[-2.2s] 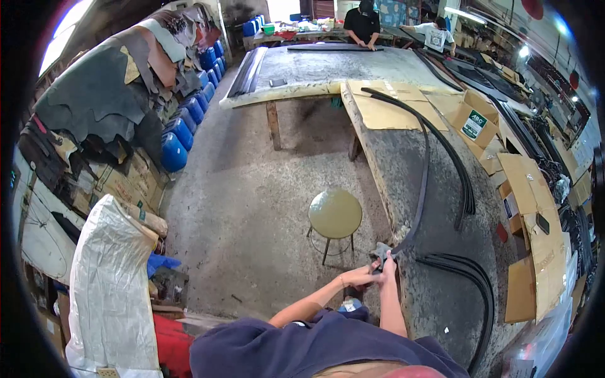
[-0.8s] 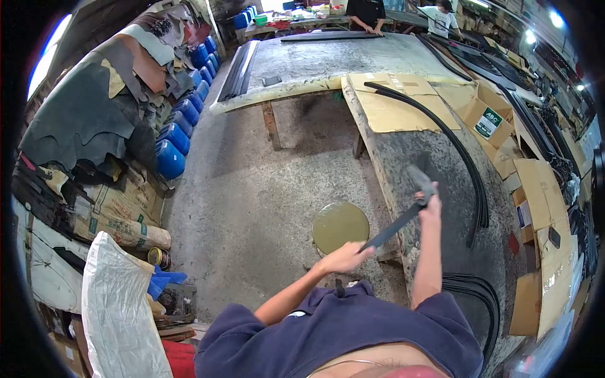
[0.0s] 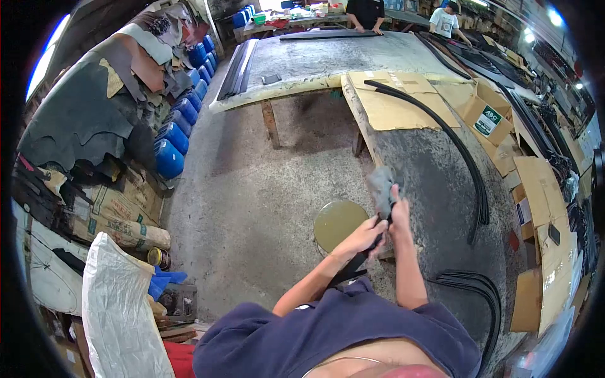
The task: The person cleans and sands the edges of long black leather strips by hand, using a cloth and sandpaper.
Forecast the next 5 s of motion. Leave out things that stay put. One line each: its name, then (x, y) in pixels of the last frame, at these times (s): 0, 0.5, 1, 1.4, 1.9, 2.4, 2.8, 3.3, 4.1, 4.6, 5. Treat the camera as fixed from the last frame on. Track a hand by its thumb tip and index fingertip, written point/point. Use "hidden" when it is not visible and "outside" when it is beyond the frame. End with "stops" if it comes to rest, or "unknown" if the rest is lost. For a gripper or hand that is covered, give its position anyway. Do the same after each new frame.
grey cloth: (381, 187) (397, 190) (380, 200) (430, 187) (401, 187) (341, 255) (341, 300) (381, 334) (378, 357) (396, 318) (372, 347)
long black leather strip: (364, 253) (367, 258) (365, 269) (378, 252) (341, 249) (332, 255) (352, 297) (387, 327) (276, 353) outside outside
left hand: (383, 227)/(384, 234) (389, 233)/(390, 239) (390, 221)/(390, 233) (392, 239)/(389, 251) (349, 250)/(350, 245) (333, 241)/(335, 241) (389, 254)/(390, 259) (461, 292)/(460, 286) unknown
right hand: (407, 181)/(397, 185) (425, 173)/(415, 177) (405, 191)/(392, 189) (429, 175)/(424, 196) (403, 191)/(403, 205) (327, 253)/(330, 240) (338, 302)/(340, 298) (369, 344)/(369, 341) (375, 364)/(379, 365) (399, 330)/(404, 314) (370, 363)/(364, 349)

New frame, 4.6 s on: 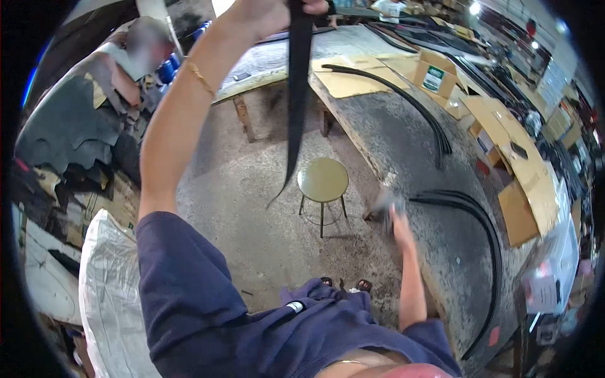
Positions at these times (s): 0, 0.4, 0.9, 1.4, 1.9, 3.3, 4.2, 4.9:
grey cloth: (387, 206) (356, 126) (398, 326) (457, 345) (468, 334) (472, 331) (442, 192) (390, 172)
long black leather strip: (296, 123) (367, 164) (423, 186) (504, 234) (496, 249) (489, 223) hidden hidden
long black leather strip: hidden hidden hidden hidden hidden hidden (423, 120) (412, 130)
left hand: outside (414, 5)/(421, 25) outside (468, 159)/(468, 157) (422, 207)/(420, 215) (437, 214)/(432, 213) (430, 161)/(424, 162) (384, 206)/(382, 200)
right hand: (393, 210)/(393, 206) (361, 141)/(355, 145) (391, 329)/(389, 331) (462, 341)/(456, 348) (468, 335)/(473, 336) (475, 329)/(477, 334) (450, 196)/(444, 191) (398, 161)/(389, 167)

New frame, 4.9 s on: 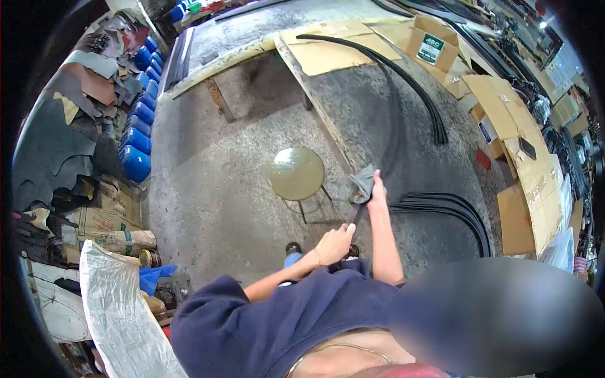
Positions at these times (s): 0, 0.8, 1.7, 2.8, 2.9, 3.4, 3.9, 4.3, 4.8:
grey cloth: (363, 183) (301, 188) (320, 147) (335, 115) (311, 120) (310, 135) (360, 112) (442, 121) (387, 112)
long black leather strip: (394, 132) (343, 128) (328, 137) (315, 156) (301, 161) (296, 201) (299, 207) (309, 191) (325, 189)
left hand: (348, 235)/(346, 227) (294, 198)/(292, 198) (303, 179)/(300, 185) (294, 186)/(291, 190) (309, 159)/(305, 168) (318, 167)/(320, 174) (326, 178)/(322, 186) (310, 187)/(309, 196) (323, 198)/(322, 202)
right hand: (373, 170)/(363, 176) (301, 183)/(298, 185) (334, 135)/(323, 138) (346, 95)/(336, 104) (329, 98)/(318, 107) (330, 109)/(327, 116) (381, 95)/(366, 101) (456, 114)/(447, 115) (387, 99)/(375, 116)

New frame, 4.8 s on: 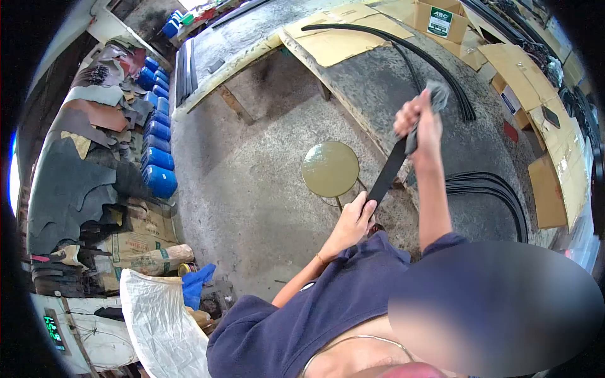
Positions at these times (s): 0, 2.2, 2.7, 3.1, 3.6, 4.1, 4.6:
grey cloth: (430, 106) hidden hidden hidden (499, 242) (554, 326) hidden
long black leather strip: (376, 194) hidden hidden hidden (414, 309) (470, 334) (501, 350)

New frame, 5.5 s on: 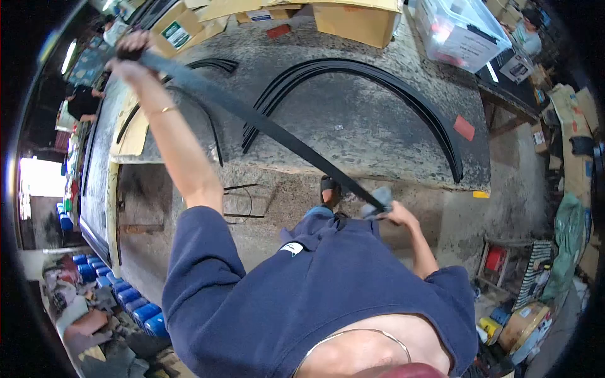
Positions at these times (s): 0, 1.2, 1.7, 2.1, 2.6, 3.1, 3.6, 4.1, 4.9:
grey cloth: (377, 201) (456, 126) (444, 166) (426, 134) (372, 132) (234, 141) (206, 184) (188, 208) (161, 169)
long black leather strip: (284, 137) (374, 69) (390, 84) (339, 66) hidden hidden hidden hidden hidden
long black leather strip: (200, 106) (200, 106) (200, 106) (200, 106) (200, 106) (187, 111) (189, 130) (181, 145) (196, 193)
left hand: (106, 62)/(124, 48) (288, 123)/(283, 130) (259, 148)/(253, 152) (277, 134)/(272, 138) (225, 134)/(216, 135) (210, 144)/(214, 148) (210, 185)/(214, 185) (190, 227)/(188, 228) (171, 263)/(175, 264)
right hand: (380, 216)/(384, 207) (462, 133)/(460, 139) (444, 169)/(448, 167) (426, 134)/(432, 126) (371, 130)/(373, 125) (237, 131)/(235, 136) (205, 179)/(213, 184) (180, 194)/(183, 204) (157, 162)/(158, 167)

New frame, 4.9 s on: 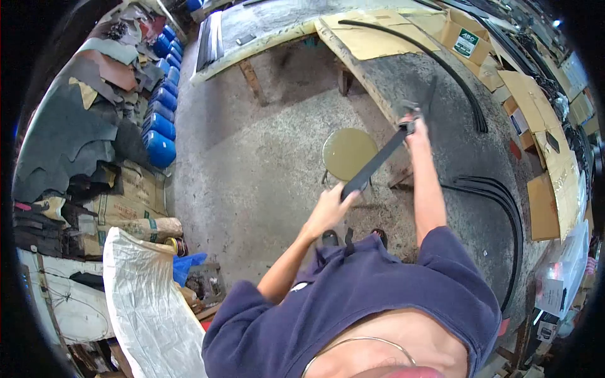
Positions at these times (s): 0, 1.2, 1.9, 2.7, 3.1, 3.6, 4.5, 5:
grey cloth: (410, 117) (452, 109) (492, 147) (491, 131) (531, 151) (444, 192) (398, 299) (506, 244)
long black leather strip: (383, 156) (398, 163) (396, 197) (414, 201) (428, 205) (399, 203) (385, 136) (461, 148)
left hand: (352, 194)/(343, 193) (415, 163)/(412, 165) (412, 199)/(401, 204) (441, 203)/(434, 214) (447, 213)/(438, 220) (461, 155)/(455, 152) outside unknown
right hand: (415, 110)/(411, 114) (459, 91)/(449, 98) (499, 142)/(493, 134) (507, 118)/(497, 124) (538, 148)/(536, 133) (459, 158)/(437, 156) (398, 299)/(396, 300) (521, 253)/(512, 237)

